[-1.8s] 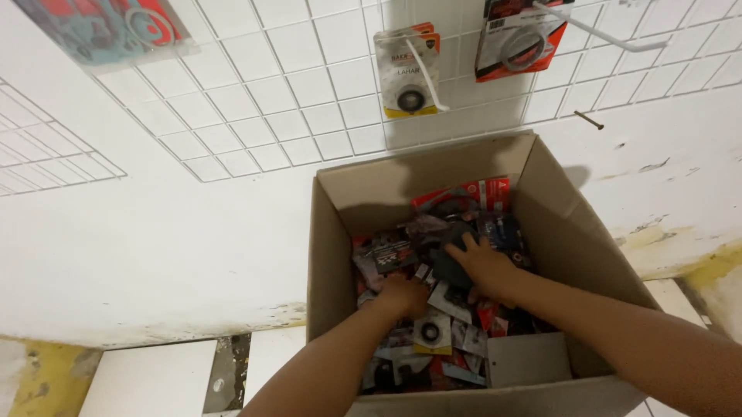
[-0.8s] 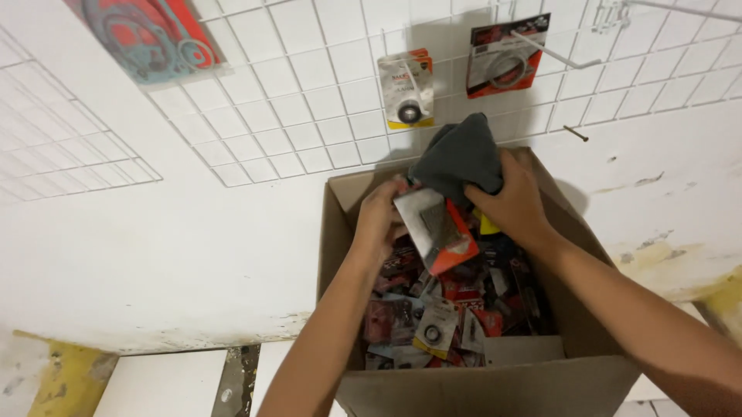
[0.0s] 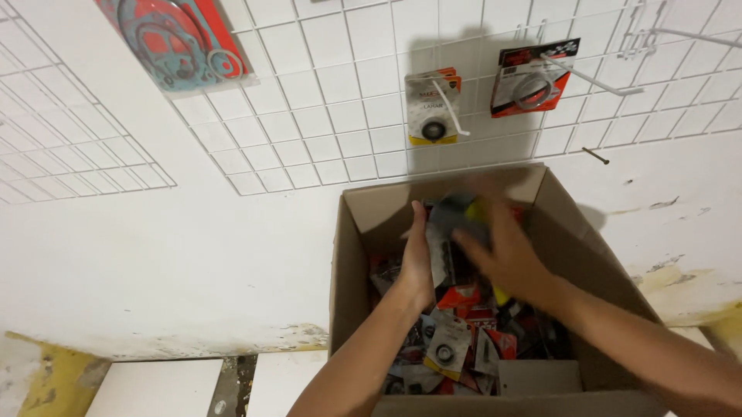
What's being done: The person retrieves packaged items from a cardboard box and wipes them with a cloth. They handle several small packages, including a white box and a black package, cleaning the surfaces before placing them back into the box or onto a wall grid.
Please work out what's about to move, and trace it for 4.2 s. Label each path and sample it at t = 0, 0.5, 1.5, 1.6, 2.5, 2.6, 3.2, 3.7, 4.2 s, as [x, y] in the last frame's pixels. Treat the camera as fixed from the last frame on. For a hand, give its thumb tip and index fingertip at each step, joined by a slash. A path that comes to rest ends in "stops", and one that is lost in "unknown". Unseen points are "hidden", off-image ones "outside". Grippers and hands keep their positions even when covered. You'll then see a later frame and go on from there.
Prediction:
dark grey cloth with yellow patch: [459, 218] [457, 226] [445, 271] [442, 277] [470, 206] [467, 213] [471, 199] [467, 220] [459, 247]
white, red and black parts package: [448, 264] [449, 271] [452, 254] [447, 249] [464, 273] [463, 274] [469, 276] [452, 272] [415, 242]
left hand: [415, 203]/[454, 210] [423, 207]/[462, 202] [429, 213]/[472, 229] [426, 209]/[471, 225] [424, 219]/[477, 230] [422, 217]/[471, 225] [439, 221]/[476, 229] [430, 210]/[469, 218] [375, 209]/[417, 194]
right hand: [464, 227]/[503, 171] [459, 249]/[441, 225] [451, 303]/[445, 287] [447, 313]/[444, 297] [467, 230]/[468, 220] [471, 221]/[474, 212] [467, 224]/[470, 211] [457, 248]/[460, 232] [453, 257]/[460, 245]

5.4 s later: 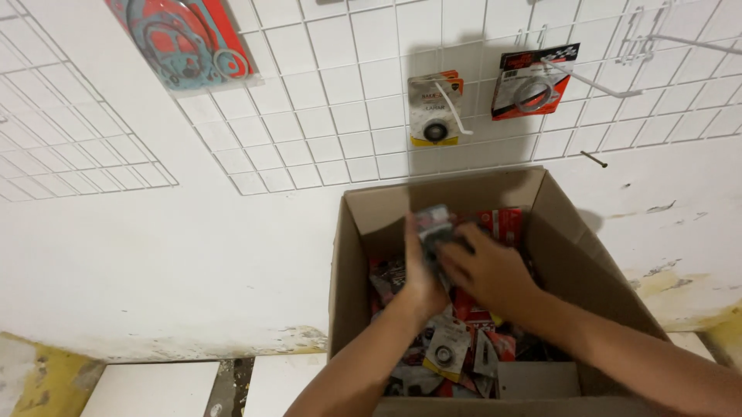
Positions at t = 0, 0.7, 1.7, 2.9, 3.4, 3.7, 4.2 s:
dark grey cloth with yellow patch: [445, 244] [445, 256] [451, 246] [478, 251] [447, 270] [468, 216] [473, 226]
white, red and black parts package: [436, 243] [423, 244] [446, 234] [441, 249] [442, 246] [475, 275] [474, 282]
left hand: [403, 218]/[456, 220] [394, 210]/[443, 211] [413, 206]/[469, 208] [392, 214]/[447, 200] [401, 224]/[457, 214] [434, 220]/[463, 241] [444, 218]/[484, 241]
right hand: [450, 262]/[446, 245] [448, 289]/[439, 267] [458, 264]/[452, 250] [478, 237]/[476, 230] [456, 285]/[455, 267] [472, 226]/[476, 213] [473, 247]/[480, 230]

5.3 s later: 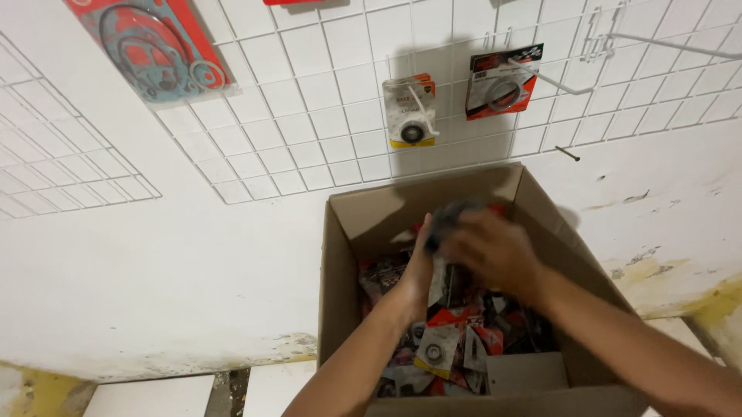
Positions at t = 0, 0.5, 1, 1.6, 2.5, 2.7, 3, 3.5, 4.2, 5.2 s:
dark grey cloth with yellow patch: [450, 225] [455, 249] [442, 287] [432, 260] [426, 261] [426, 261] [437, 242] [433, 259] [449, 249] [451, 230]
white, red and black parts package: [450, 280] [417, 245] [383, 238] [414, 249] [395, 246] [394, 243] [406, 252] [391, 246] [421, 257] [444, 266]
left hand: [424, 216]/[451, 238] [370, 206]/[424, 196] [339, 224]/[378, 202] [386, 218]/[439, 230] [355, 227]/[399, 218] [350, 230]/[399, 210] [356, 233]/[403, 214] [345, 236]/[396, 213] [377, 231]/[432, 223] [403, 224]/[455, 236]
right hand: [450, 240]/[454, 225] [446, 238]/[449, 233] [435, 266]/[440, 274] [435, 280]/[438, 266] [428, 285]/[429, 272] [430, 281]/[433, 266] [446, 247]/[447, 236] [438, 289]/[436, 271] [450, 254]/[454, 241] [453, 240]/[453, 227]

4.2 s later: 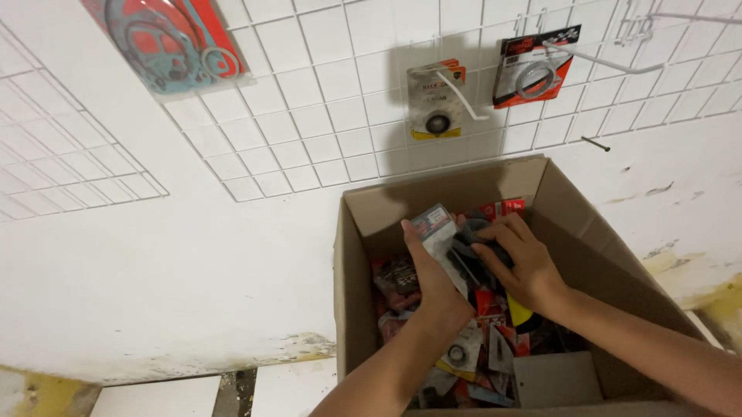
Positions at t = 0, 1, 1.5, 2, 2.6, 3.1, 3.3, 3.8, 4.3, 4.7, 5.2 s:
dark grey cloth with yellow patch: [478, 243] [476, 223] [476, 215] [469, 237] [473, 271] [477, 254] [476, 276] [472, 301] [467, 299] [482, 248] [468, 285]
white, red and black parts package: [448, 253] [469, 261] [478, 273] [467, 268] [457, 245] [475, 277] [471, 250] [463, 251] [468, 255] [483, 296] [466, 247]
left hand: [400, 226]/[457, 216] [424, 218]/[478, 228] [441, 223]/[494, 230] [431, 222]/[482, 234] [431, 210]/[483, 230] [446, 222]/[499, 247] [440, 215]/[499, 237] [424, 215]/[486, 230] [434, 220]/[488, 244] [453, 228]/[500, 249] [435, 212]/[492, 238]
right hand: [478, 249]/[483, 236] [479, 233]/[478, 219] [483, 226]/[487, 209] [476, 248]/[477, 232] [494, 322]/[469, 306] [485, 300]/[475, 293] [488, 300]/[475, 283] [484, 319]/[483, 311] [482, 322]/[476, 318] [487, 276]/[483, 261] [484, 309]/[481, 301]

